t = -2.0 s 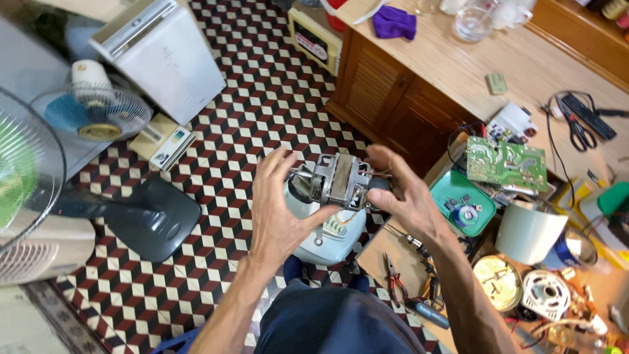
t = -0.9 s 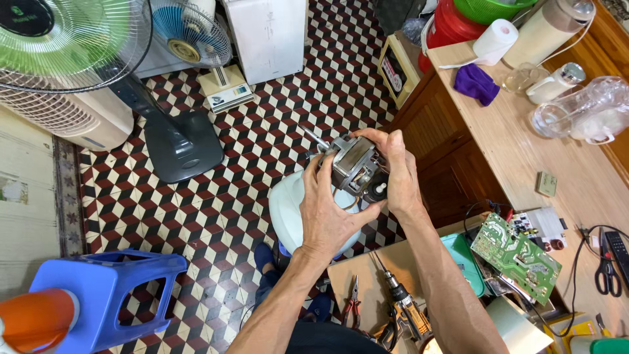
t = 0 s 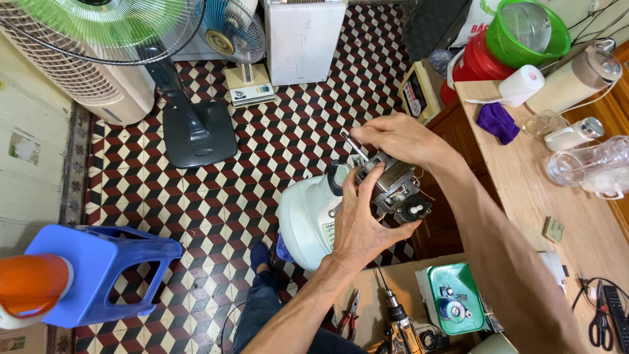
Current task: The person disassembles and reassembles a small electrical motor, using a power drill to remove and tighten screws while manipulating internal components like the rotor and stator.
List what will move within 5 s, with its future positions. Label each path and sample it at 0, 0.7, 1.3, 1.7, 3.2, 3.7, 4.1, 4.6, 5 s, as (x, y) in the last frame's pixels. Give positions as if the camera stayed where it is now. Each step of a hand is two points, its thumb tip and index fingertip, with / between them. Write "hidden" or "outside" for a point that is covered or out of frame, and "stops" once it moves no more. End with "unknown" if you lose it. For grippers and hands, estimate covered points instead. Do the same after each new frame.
metal fan motor: (392, 185) (394, 187) (393, 183) (395, 189) (414, 192) (434, 205) (435, 205) (440, 216) (447, 206)
left hand: (417, 228)/(379, 164) (415, 225)/(378, 161) (416, 226)/(379, 160) (416, 227)/(378, 161) (425, 234)/(386, 176) (432, 239)/(408, 191) (434, 230)/(416, 192) (445, 240)/(415, 201) (434, 291)/(414, 256)
right hand: (361, 131)/(368, 142) (349, 138)/(354, 140) (343, 139)/(350, 152) (342, 146)/(362, 140) (509, 283)/(509, 273) outside outside outside outside

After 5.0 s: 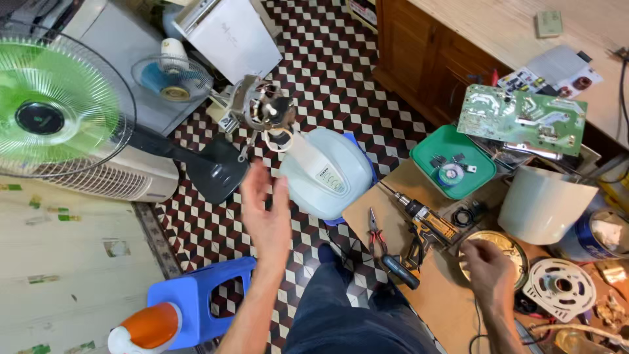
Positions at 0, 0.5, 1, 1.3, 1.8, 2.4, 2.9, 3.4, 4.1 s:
yellow and black cordless drill: (425, 228) (425, 228) (429, 232) (452, 238) (442, 227) (451, 219) (419, 189) (414, 186) (410, 181)
thin metal screw: hidden (335, 218) (331, 206) (318, 181) (288, 156) (278, 151) (256, 121) (256, 116) hidden
left hand: (285, 181)/(261, 162) (335, 198)/(341, 199) (322, 204)/(331, 206) (307, 179)/(314, 177) (279, 161)/(290, 156) (271, 152)/(282, 151) (252, 128)/(268, 119) (252, 123)/(267, 116) (240, 140)/(219, 125)
right hand: (466, 243)/(464, 244) (395, 231)/(402, 224) (409, 237)/(412, 240) (416, 254)/(421, 248) (394, 247)/(390, 233) (393, 241)/(393, 223) (358, 211)/(357, 187) (351, 204)/(352, 183) (348, 200)/(346, 177)

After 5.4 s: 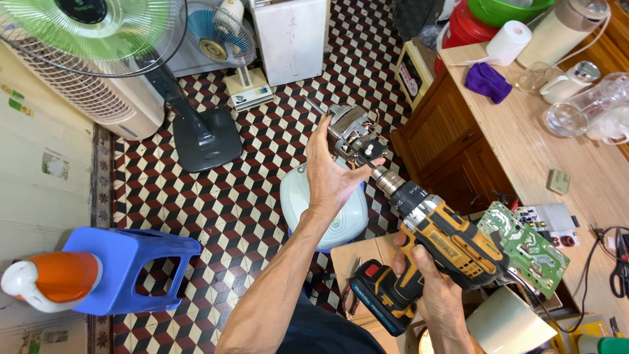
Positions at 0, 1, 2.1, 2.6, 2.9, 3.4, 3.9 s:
yellow and black cordless drill: (444, 246) (439, 242) (437, 240) (440, 240) (441, 236) (444, 237) (441, 266)
left hand: (383, 165)/(327, 118) (380, 165)/(324, 118) (379, 166)/(325, 117) (382, 169)/(328, 115) (380, 166)/(329, 114) (380, 169)/(334, 115) (372, 173)/(328, 116)
right hand: (416, 249)/(414, 227) (409, 246)/(408, 227) (406, 242)/(404, 224) (404, 245)/(403, 226) (405, 243)/(406, 223) (407, 246)/(415, 229) (410, 272)/(418, 260)

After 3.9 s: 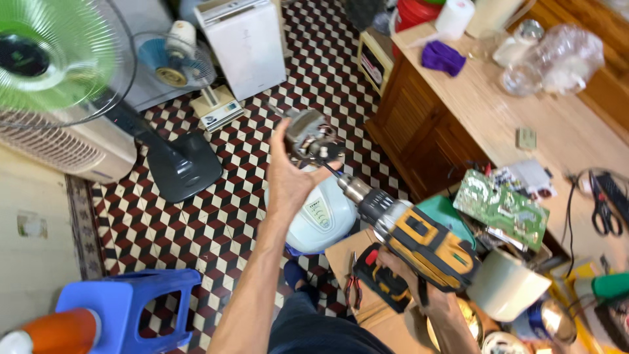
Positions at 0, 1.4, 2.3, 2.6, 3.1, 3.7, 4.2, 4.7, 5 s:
metal fan motor: (312, 138) hidden (299, 113) stops
yellow and black cordless drill: (423, 246) outside outside outside (468, 325) (416, 251) (357, 228) (341, 221) (338, 218)
thin metal screw: hidden (471, 315) (458, 266) (419, 240) (379, 206) (334, 146) (305, 128) (284, 128) (277, 127)
left hand: (340, 168)/(288, 121) (466, 319)/(464, 314) (451, 259)/(450, 256) (411, 232)/(410, 231) (375, 201)/(374, 192) (334, 157)/(340, 151) (306, 136)/(311, 127) (284, 137)/(289, 128) (278, 138)/(283, 129)
right hand: (394, 258)/(401, 245) outside outside outside/(457, 343) (432, 321)/(431, 299) (386, 250)/(387, 234) (340, 218)/(339, 204) (322, 213)/(324, 194) (314, 218)/(328, 190)

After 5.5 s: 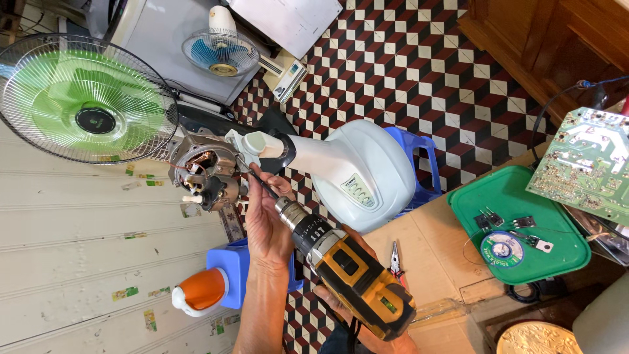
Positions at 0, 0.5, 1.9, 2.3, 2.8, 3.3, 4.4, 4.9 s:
metal fan motor: (204, 169) (204, 169) (217, 174) (217, 172) (219, 171) (219, 172) (227, 168) (224, 155)
yellow and black cordless drill: (354, 275) (351, 267) (328, 258) (317, 266) (320, 262) (320, 261) (331, 264) (452, 271)
left hand: (249, 180)/(256, 163) (249, 176)/(255, 161) (250, 185)/(180, 149) (248, 186)/(181, 147) (248, 187)/(180, 146) (249, 188)/(181, 147) (256, 180)/(187, 135) unknown
right hand: (314, 294)/(345, 227) (322, 287)/(350, 224) (352, 281)/(325, 244) (300, 277)/(312, 235) (303, 276)/(314, 230) (305, 273)/(312, 229) (319, 274)/(330, 222) (435, 277)/(435, 271)

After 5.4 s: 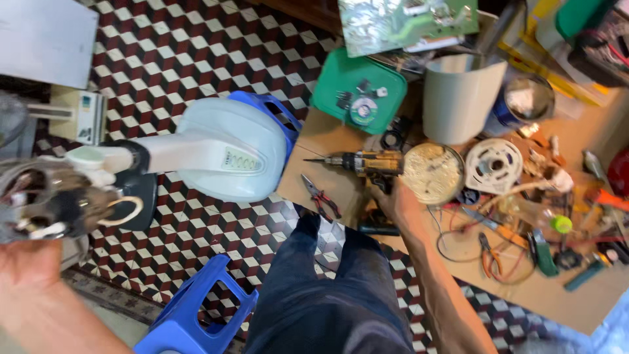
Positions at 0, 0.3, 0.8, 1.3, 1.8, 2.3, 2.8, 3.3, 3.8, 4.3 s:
metal fan motor: (47, 200) (131, 174) (158, 167) (89, 154) (84, 155) (148, 146) (113, 185) (46, 207) (94, 197) (85, 150)
yellow and black cordless drill: (374, 170) (388, 178) stops
red-handled needle-nose pliers: (319, 198) (328, 213) (341, 214) (429, 239) (407, 194) (370, 225) outside outside outside outside
left hand: outside (26, 175)/(41, 157) (40, 158)/(55, 148) (6, 160)/(21, 142) (25, 158)/(43, 131) (48, 138)/(62, 129) (5, 180)/(41, 167) outside (53, 174)/(135, 166) (50, 119)/(127, 145)
right hand: (374, 189)/(390, 180) (345, 216)/(359, 198) (345, 217)/(353, 211) (417, 229)/(414, 228) (392, 192)/(416, 183) (385, 208)/(397, 199) (234, 294)/(234, 269) outside/(100, 339) (78, 311)/(140, 289) outside/(46, 245)

